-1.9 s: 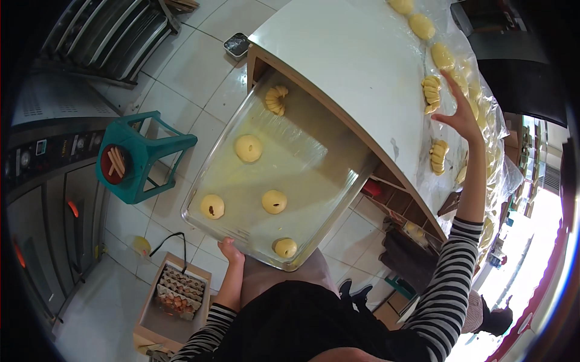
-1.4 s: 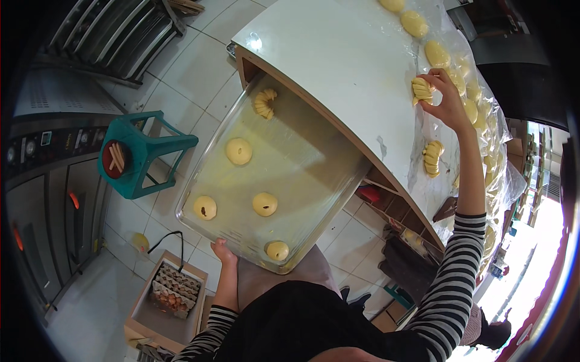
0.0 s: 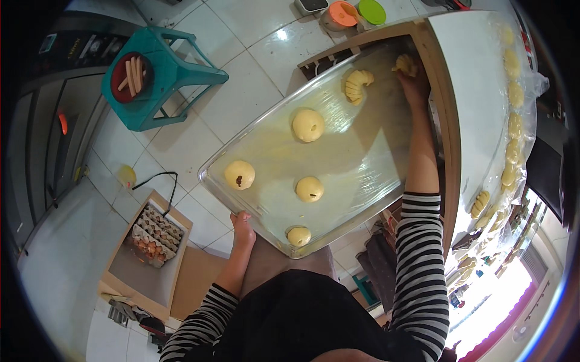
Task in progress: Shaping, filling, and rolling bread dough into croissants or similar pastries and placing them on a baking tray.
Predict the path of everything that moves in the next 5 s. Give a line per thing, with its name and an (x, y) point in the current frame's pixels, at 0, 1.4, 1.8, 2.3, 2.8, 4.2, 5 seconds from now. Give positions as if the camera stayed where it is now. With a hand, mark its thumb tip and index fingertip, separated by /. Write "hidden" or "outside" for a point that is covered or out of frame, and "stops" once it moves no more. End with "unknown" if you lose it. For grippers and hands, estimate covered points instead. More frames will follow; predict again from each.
metal baking tray: (319, 152) (306, 147) (305, 147) (310, 146) (308, 144) (344, 124) (332, 110)
ridged dough croissant: (479, 204) (479, 204) (477, 208) (464, 238) (358, 155) hidden hidden
left hand: (246, 211)/(240, 209) (229, 200)/(227, 187) (229, 200)/(228, 194) (231, 200)/(226, 193) (232, 198)/(228, 192) (288, 148)/(284, 142) (345, 85)/(342, 89)
right hand: (396, 69)/(408, 58) (466, 221)/(486, 190) (470, 215)/(480, 193) (457, 244)/(462, 215) (355, 166)/(360, 140) (349, 241)/(374, 230) (454, 212)/(465, 215)

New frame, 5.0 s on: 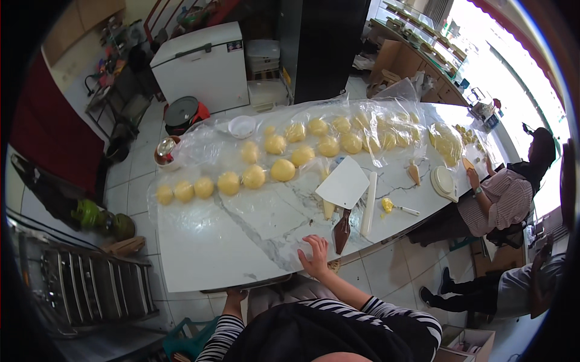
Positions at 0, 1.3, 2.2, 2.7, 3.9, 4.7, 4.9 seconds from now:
left hand: (234, 276)/(241, 273) (220, 289)/(223, 290) (220, 284)/(223, 284) (219, 284)/(223, 284) (218, 288)/(222, 287) (225, 326)/(228, 324) (185, 346)/(185, 347)
right hand: (301, 251)/(306, 240) (307, 246)/(312, 237) (311, 244)/(316, 236) (312, 243)/(316, 236) (296, 214)/(314, 191) (240, 138)/(238, 124) (234, 155)/(236, 139)

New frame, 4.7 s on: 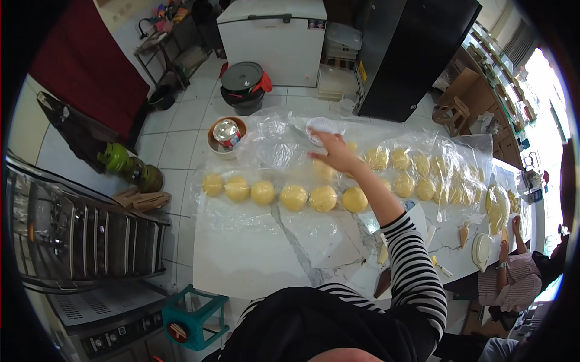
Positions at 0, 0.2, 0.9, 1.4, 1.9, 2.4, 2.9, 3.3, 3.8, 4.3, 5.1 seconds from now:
yellow dough piece: (324, 168) (324, 168) (324, 168) (324, 168) (324, 168) (324, 168) (320, 169) (317, 170) (363, 177) (280, 272) (280, 274)
clear plastic sheet: (281, 172) (281, 172) (284, 174) (288, 177) (286, 175) (283, 186) (286, 188) (288, 184) (287, 172) (282, 167) (282, 167)
left hand: (229, 316)/(232, 313) (184, 326)/(183, 326) (270, 152)/(260, 140) (288, 168)/(278, 159) (289, 145)/(274, 137) (297, 175)/(284, 143) (304, 180)/(309, 154) (290, 169)/(295, 159) (315, 160)/(310, 131) (275, 252)/(273, 230) (289, 281)/(278, 249)
right hand: (315, 148)/(316, 130) (301, 163)/(305, 143) (294, 165)/(294, 163) (330, 158)/(327, 146) (305, 172)/(310, 157) (304, 181)/(304, 177) (310, 166)/(310, 164) (318, 178)/(315, 158) (368, 181)/(363, 160) (286, 286)/(284, 258) (417, 257)/(422, 254)

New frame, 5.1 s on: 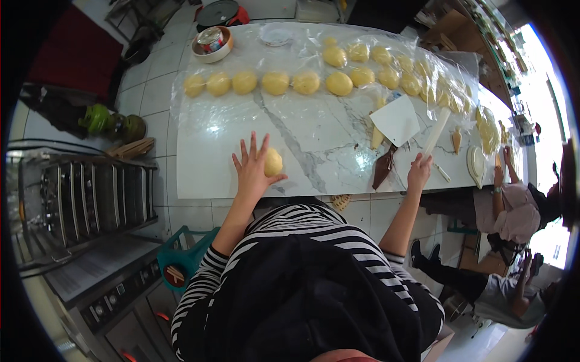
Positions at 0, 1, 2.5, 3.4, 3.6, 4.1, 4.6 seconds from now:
yellow dough piece: (271, 163) (268, 147) (270, 152) (256, 126) (257, 147) stops
white rolling pin: (434, 136) (269, 127) (275, 184) (177, 169) (202, 152) (263, 147) (258, 175)
left hand: (282, 173)/(268, 134) (244, 103)/(234, 88) (253, 194)/(249, 183) (179, 192)/(168, 190) (195, 174)/(184, 169) (242, 143)/(237, 131) (247, 180)/(239, 162)
right hand: (415, 154)/(420, 153) (282, 103)/(291, 87) (279, 139)/(281, 114) (259, 156)/(254, 140) (266, 183)/(260, 152) (283, 135)/(281, 123) (280, 183)/(272, 162)

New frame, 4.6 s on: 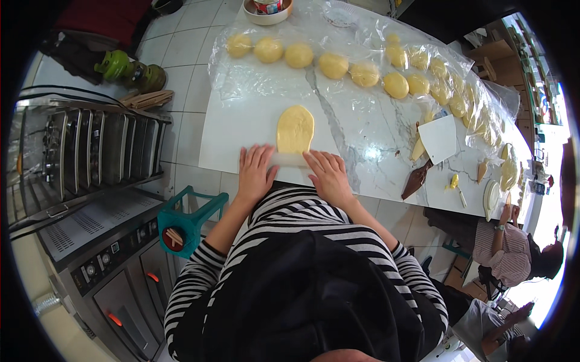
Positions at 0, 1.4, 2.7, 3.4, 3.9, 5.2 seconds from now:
yellow dough piece: (397, 56) (397, 56) (397, 56) (414, 56) (336, 140) (339, 129)
white rolling pin: (290, 159) (256, 82) (215, 100) (198, 102) (218, 114) (343, 110)
left hand: (276, 162)/(272, 142) (228, 90)/(249, 103) (205, 113)/(227, 116) (195, 117)/(216, 117) (206, 127)/(231, 132) (331, 84)/(331, 61)
right hand: (311, 171)/(309, 148) (312, 131)/(314, 103) (418, 72)/(415, 61) (407, 64)/(408, 45) (342, 154)/(331, 127) (367, 92)/(385, 78)

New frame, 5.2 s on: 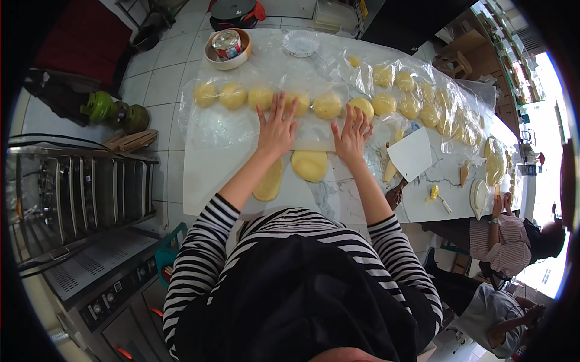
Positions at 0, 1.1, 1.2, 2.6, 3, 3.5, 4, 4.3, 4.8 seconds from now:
yellow dough piece: (309, 163) (310, 166) (310, 167) (311, 156) (303, 178) stops
white rolling pin: (311, 144) (306, 172) (306, 175) (218, 175) (300, 174) (300, 175) (299, 186) (299, 161) (302, 144)
left hand: (296, 121)/(293, 97) (299, 149)/(296, 128) (299, 155)/(296, 134) (211, 194)/(201, 185) (275, 178)/(277, 165) (289, 154)/(284, 134) (279, 190)/(286, 173) (285, 150)/(283, 127) (282, 136)/(276, 128)
right hand: (333, 121)/(349, 105) (323, 152)/(336, 132) (322, 159)/(335, 139) (314, 179)/(310, 165) (322, 183)/(328, 155) (313, 159)/(323, 138) (322, 196)/(319, 177) (318, 151)/(334, 129) (330, 142)/(343, 127)

